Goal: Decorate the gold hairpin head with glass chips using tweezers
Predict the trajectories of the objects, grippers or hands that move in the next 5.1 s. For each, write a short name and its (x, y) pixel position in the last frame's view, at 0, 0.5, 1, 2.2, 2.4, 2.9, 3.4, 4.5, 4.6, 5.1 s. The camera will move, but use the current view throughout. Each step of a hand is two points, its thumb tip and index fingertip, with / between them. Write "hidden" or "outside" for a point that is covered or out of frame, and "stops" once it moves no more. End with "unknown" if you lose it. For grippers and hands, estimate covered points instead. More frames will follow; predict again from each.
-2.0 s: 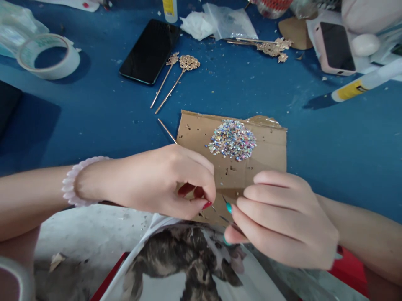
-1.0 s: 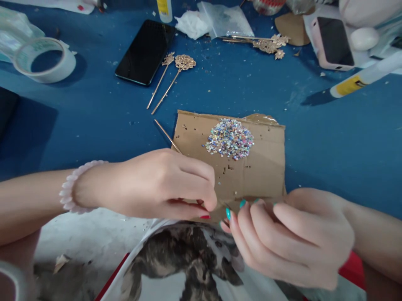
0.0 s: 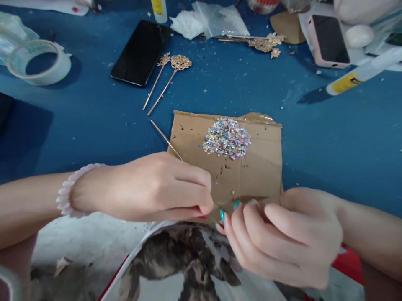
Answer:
metal tweezers: (222, 223) (222, 224) (220, 223) (264, 162) (264, 162) (266, 161) (263, 153) hidden hidden (225, 219)
left hand: (204, 206)/(199, 216) (202, 207)/(197, 215) (201, 205)/(198, 215) (204, 172)/(213, 177) (202, 170)/(213, 178) (203, 173)/(213, 179) (202, 174)/(211, 180) (201, 165)/(210, 171) (200, 166)/(209, 171) (199, 179)/(208, 185)
right hand: (224, 225)/(225, 216) (224, 229)/(225, 217) (224, 229)/(224, 216) (230, 166)/(233, 185) (234, 169)/(235, 187) (229, 167)/(234, 190) (252, 156)/(237, 185) (224, 216)/(222, 200) (223, 217)/(226, 204) (226, 235)/(214, 220)

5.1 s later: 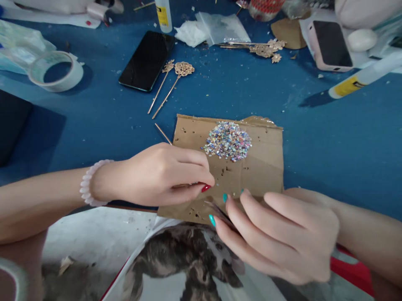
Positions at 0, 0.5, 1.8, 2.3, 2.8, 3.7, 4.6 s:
metal tweezers: (226, 220) (226, 219) (226, 213) (226, 206) (224, 199) (223, 194) (223, 193)
left hand: (201, 180)/(210, 186) (202, 184)/(210, 193) (197, 189)/(201, 203) (192, 182)/(200, 194) (194, 179)/(202, 191) (194, 176)/(202, 188) (197, 176)/(197, 186)
right hand: (226, 236)/(215, 221) (227, 233)/(218, 223) (224, 232)/(216, 216) (218, 213)/(220, 207) (217, 207)/(215, 204) (219, 195)/(218, 193) (220, 191)/(218, 190)

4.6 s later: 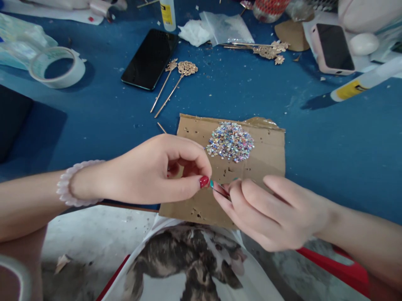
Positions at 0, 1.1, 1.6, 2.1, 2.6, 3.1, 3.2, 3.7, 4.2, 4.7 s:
left hand: (199, 176)/(200, 187) (197, 181)/(197, 189) (198, 183)/(193, 191) (198, 185)/(195, 190) (199, 186)/(196, 190) (199, 181)/(196, 189) (198, 180)/(197, 188) (197, 179)/(199, 189) (194, 174)/(196, 183) (194, 175)/(196, 188)
right hand: (221, 192)/(219, 190) (221, 192)/(220, 189) (220, 194)/(224, 191) (221, 191)/(221, 188) (223, 193)/(223, 190) (221, 192)/(219, 188) (221, 191)/(218, 188) (222, 191)/(219, 188) (221, 202)/(214, 196) (220, 204)/(213, 197)

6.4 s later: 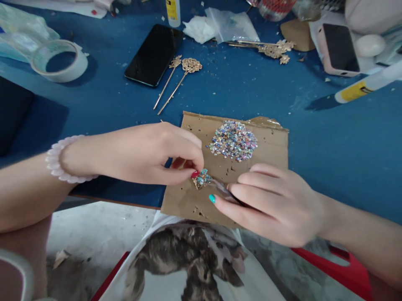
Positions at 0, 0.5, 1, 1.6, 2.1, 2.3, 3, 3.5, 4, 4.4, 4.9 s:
left hand: (195, 167)/(195, 178) (198, 170)/(199, 183) (195, 174)/(201, 187) (195, 174)/(200, 185) (193, 177)/(199, 186) (193, 177)/(199, 186) (193, 177)/(200, 187) (196, 178)/(199, 186) (194, 178)/(202, 188) (194, 180)/(200, 188) (198, 181)/(203, 191)

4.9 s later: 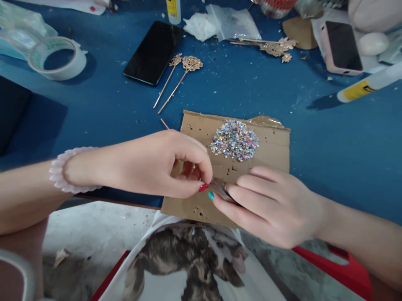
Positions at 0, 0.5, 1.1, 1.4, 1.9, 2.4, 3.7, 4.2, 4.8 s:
metal tweezers: (225, 193) (225, 193) (231, 190) (235, 183) (236, 183) (248, 173) (279, 195) (231, 178) (234, 193)
left hand: (199, 181)/(204, 191) (195, 176)/(205, 192) (207, 176)/(209, 182) (208, 169)/(213, 174) (211, 173)/(211, 177) (204, 186)/(208, 193) (210, 170)/(216, 176) (207, 173)/(214, 179) (203, 174)/(211, 182)
right hand: (228, 199)/(219, 198) (229, 199)/(218, 198) (228, 193)/(224, 193) (237, 187)/(223, 185) (235, 186)/(224, 184) (245, 186)/(227, 179) (247, 184)/(234, 178) (235, 189)/(228, 188) (227, 201)/(223, 197)

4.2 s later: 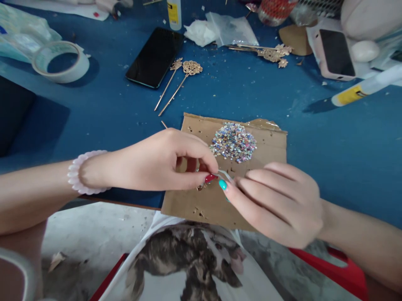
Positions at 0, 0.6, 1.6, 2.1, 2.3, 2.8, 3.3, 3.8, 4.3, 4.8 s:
metal tweezers: (230, 179) (233, 194) (230, 192) (228, 192) (227, 191) (226, 191) (218, 209) (215, 210) stops
left hand: (206, 174)/(213, 180) (203, 175)/(211, 182) (201, 177)/(208, 187) (203, 179)/(202, 187) (199, 178)/(202, 186) (199, 178)/(204, 187) (192, 192)/(197, 207) (194, 196)/(194, 212) (194, 196)/(193, 211) (197, 198)/(191, 212)
right hand: (233, 189)/(226, 188) (226, 201)/(222, 197) (228, 203)/(221, 196) (228, 204)/(220, 196) (228, 205)/(220, 196) (228, 207)/(219, 199) (224, 219)/(214, 217) (222, 223)/(213, 221) stops

